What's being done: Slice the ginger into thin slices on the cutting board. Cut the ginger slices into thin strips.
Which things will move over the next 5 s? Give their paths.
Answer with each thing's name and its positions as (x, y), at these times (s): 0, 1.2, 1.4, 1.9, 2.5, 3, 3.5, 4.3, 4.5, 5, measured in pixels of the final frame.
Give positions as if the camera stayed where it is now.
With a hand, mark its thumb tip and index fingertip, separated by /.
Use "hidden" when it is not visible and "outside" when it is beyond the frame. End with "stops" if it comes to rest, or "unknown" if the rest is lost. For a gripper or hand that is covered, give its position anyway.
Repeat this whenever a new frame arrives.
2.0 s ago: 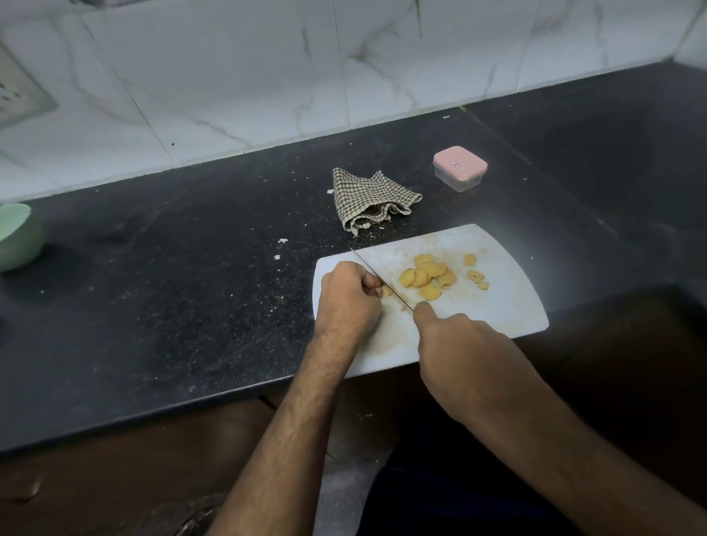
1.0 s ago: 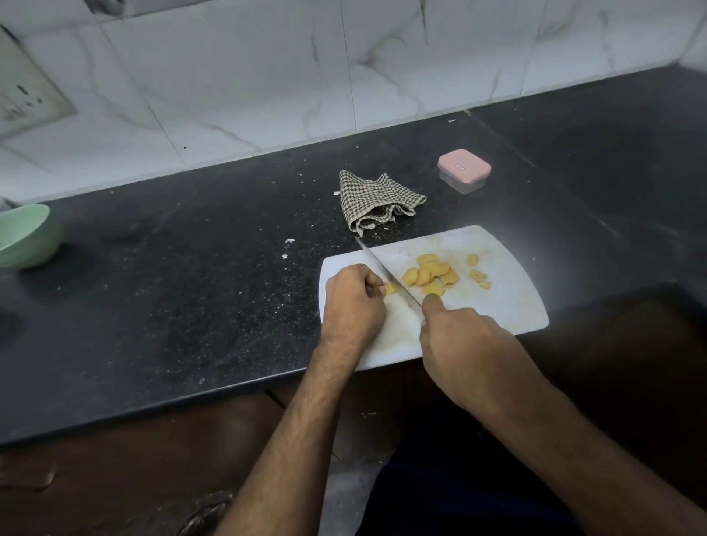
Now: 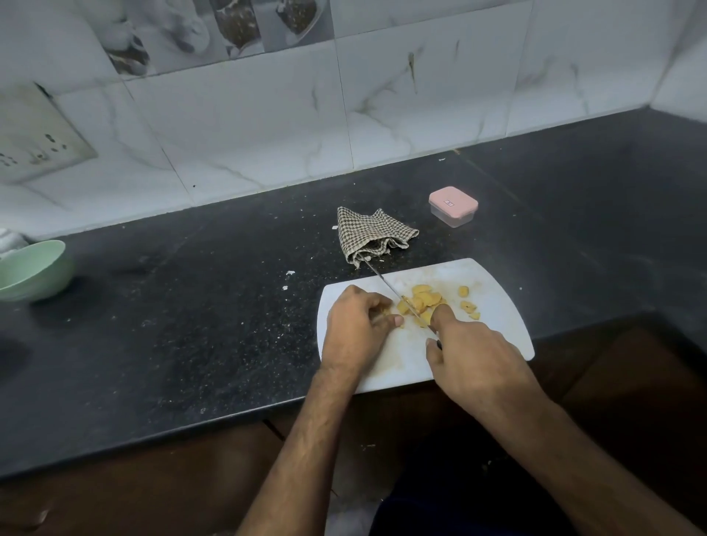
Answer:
kitchen knife: (408, 304) (401, 313) (401, 316) (402, 332) (441, 351) (464, 349) (475, 352) (420, 343) (406, 329) (393, 320)
ginger slice: hidden hidden hidden (402, 305) (402, 305) (406, 300) (394, 310) (384, 326) (375, 323) (368, 323)
left hand: (402, 315)/(390, 302) (379, 303)/(376, 300) (365, 287)/(364, 286) (381, 294)/(391, 308) (388, 281)/(398, 287) (410, 299)/(407, 295) (396, 313)/(385, 305) (384, 322)/(377, 314) (375, 320)/(368, 313) (368, 320)/(364, 314)
right hand: (430, 331)/(433, 316) (419, 334)/(423, 316) (416, 335)/(420, 315) (412, 349)/(420, 331) (457, 378)/(468, 356) (482, 377)/(494, 362) (500, 384)/(508, 363) (443, 371)/(451, 380) (435, 352)/(438, 361) (425, 349)/(411, 324)

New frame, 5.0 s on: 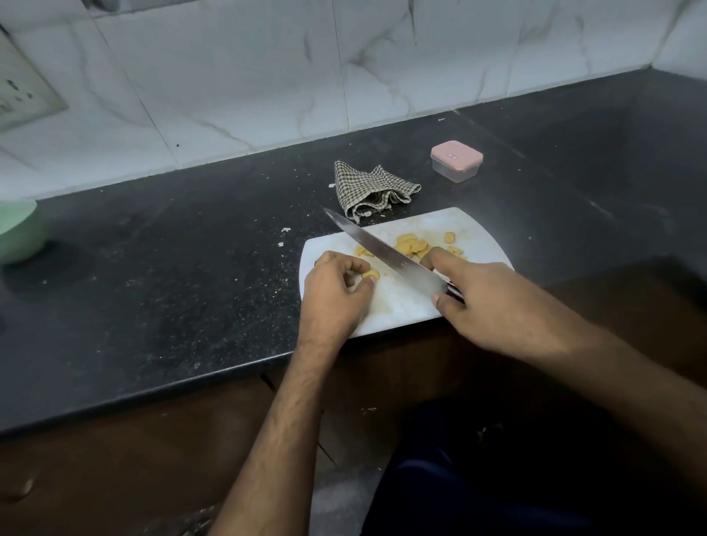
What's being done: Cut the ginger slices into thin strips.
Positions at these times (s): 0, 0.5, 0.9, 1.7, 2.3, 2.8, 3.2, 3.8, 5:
kitchen knife: (401, 263) (399, 270) (400, 281) (392, 275) (384, 281) (381, 280) (381, 281) (376, 277) (371, 275)
left hand: (371, 272)/(366, 266) (372, 274)/(360, 271) (370, 276)/(364, 266) (372, 272)/(369, 272) (361, 276)/(362, 276) (365, 276)/(363, 275) (364, 276)/(362, 278) (365, 279)/(365, 280) (360, 280)/(363, 284)
right hand: (436, 292)/(420, 267) (427, 292)/(433, 295) (445, 298)/(434, 293) (443, 298)/(422, 284) (435, 303)/(411, 288) (434, 303)/(408, 287) (436, 301)/(408, 284) (424, 302)/(401, 283) (418, 303)/(392, 287)

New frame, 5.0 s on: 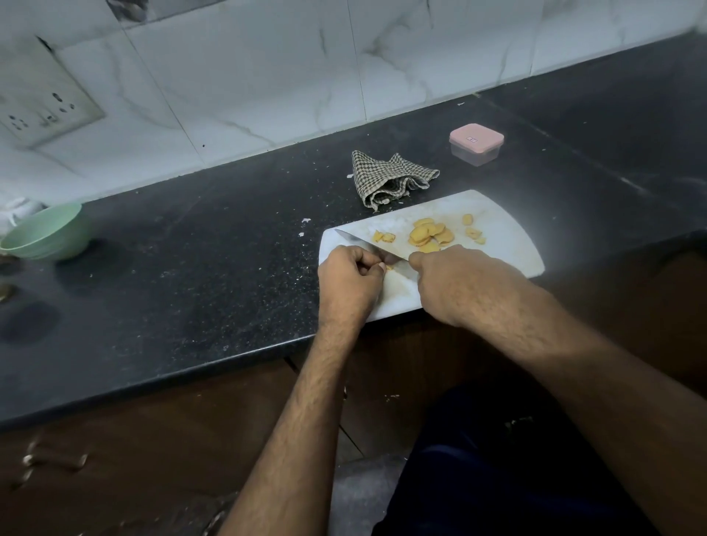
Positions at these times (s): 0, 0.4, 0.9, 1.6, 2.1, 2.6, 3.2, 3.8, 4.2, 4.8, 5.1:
kitchen knife: (389, 256) (388, 258) (399, 246) (403, 236) (406, 227) (406, 247) (406, 263) (409, 263) (409, 265) (400, 264) (399, 265)
ginger slice: (386, 266) (384, 266) (402, 272) (402, 272) (402, 272) (399, 270) (388, 262) stops
left hand: (378, 264)/(381, 268) (377, 265)/(381, 269) (374, 263)/(375, 267) (380, 240)/(386, 246) (371, 242)/(375, 248) (381, 256)/(378, 268) (387, 260)/(386, 257) (388, 260)/(385, 257) (380, 259)/(382, 262) (373, 257)/(377, 264) (372, 259)/(377, 263)
right hand: (436, 283)/(410, 268) (437, 285)/(414, 268) (442, 260)/(426, 255) (430, 252)/(431, 257) (437, 243)/(438, 249) (431, 265)/(438, 274) (427, 286)/(431, 288) (435, 296)/(431, 289) (443, 291)/(438, 289) (426, 288)/(428, 286) (425, 294)/(424, 287)

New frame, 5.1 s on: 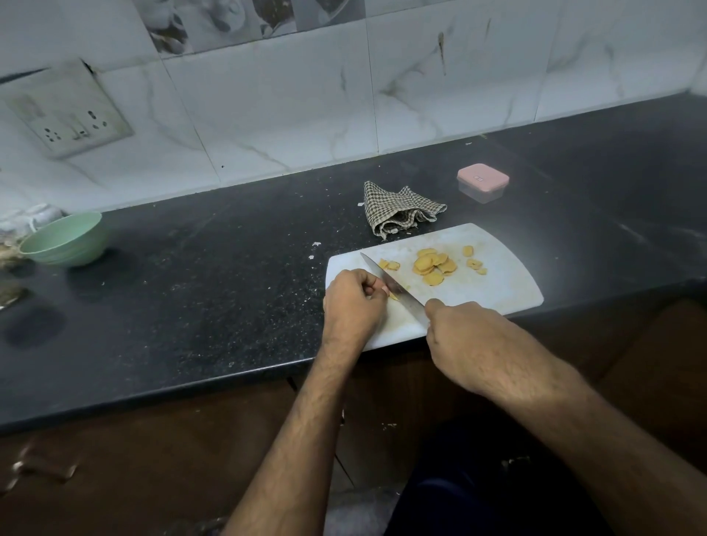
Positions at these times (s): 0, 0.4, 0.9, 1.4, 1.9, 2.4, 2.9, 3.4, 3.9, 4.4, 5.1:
kitchen knife: (407, 296) (403, 296) (407, 278) (411, 253) (402, 247) (408, 248) stops
ginger slice: (392, 295) (394, 295) (398, 290) (408, 290) (412, 278) (414, 270) (404, 257) stops
left hand: (379, 288)/(384, 293) (378, 289)/(384, 295) (386, 288)/(379, 278) (408, 293)/(400, 293) (404, 284)/(402, 282) (389, 277)/(399, 280) (381, 255)/(385, 257) (395, 278)/(389, 277) (374, 285)/(371, 282) (381, 265)/(374, 260) (384, 258)/(383, 256)
right hand: (431, 326)/(429, 319) (435, 326)/(423, 312) (431, 296)/(436, 304) (439, 268)/(440, 268) (441, 262)/(446, 267) stops

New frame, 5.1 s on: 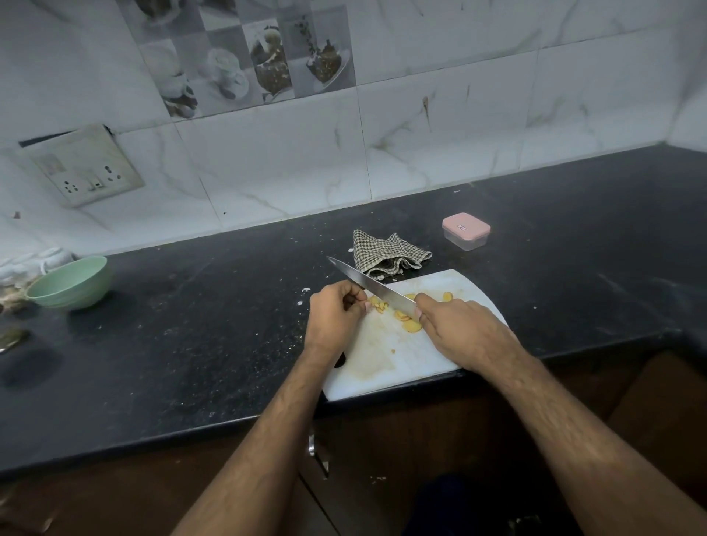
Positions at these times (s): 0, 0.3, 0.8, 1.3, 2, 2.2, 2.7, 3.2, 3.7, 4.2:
kitchen knife: (390, 296) (387, 294) (416, 282) (419, 280) (421, 280) (418, 281) (420, 279) (415, 284) (414, 283) (393, 322)
ginger slice: hidden hidden (399, 310) (398, 310) (388, 310) (386, 310) (378, 303) (372, 335) (380, 336) (380, 336)
left hand: (368, 305)/(367, 304) (390, 318)/(387, 316) (415, 312)/(403, 295) (399, 311)/(398, 306) (371, 306)/(374, 291) (392, 309)/(380, 302) (386, 303)/(380, 290) (391, 336)/(373, 333) (387, 333)/(382, 332) (384, 334)/(376, 330)
right hand: (419, 308)/(426, 313) (421, 309)/(425, 313) (440, 300)/(450, 320) (442, 299)/(444, 315) (442, 300)/(436, 311) (442, 300)/(438, 315) (442, 300)/(436, 311) (438, 301)/(444, 321) (437, 303)/(439, 320) (423, 333)/(428, 341)

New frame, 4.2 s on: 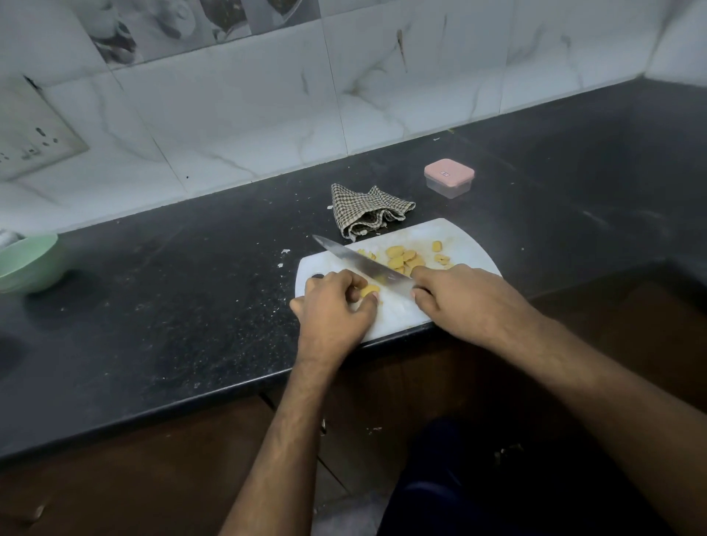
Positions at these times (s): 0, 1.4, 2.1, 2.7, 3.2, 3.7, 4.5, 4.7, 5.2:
kitchen knife: (382, 274) (377, 283) (374, 286) (371, 285) (373, 280) stops
left hand: (373, 288)/(364, 285) (372, 286)/(362, 291) (372, 287)/(362, 293) stops
right hand: (414, 282)/(419, 290) (428, 293)/(415, 293) (428, 297)/(410, 291) (421, 301)/(400, 292) (414, 294)/(403, 286) (411, 295)/(403, 295) (411, 296)/(402, 297) (412, 296)/(391, 286) (409, 296)/(412, 301)

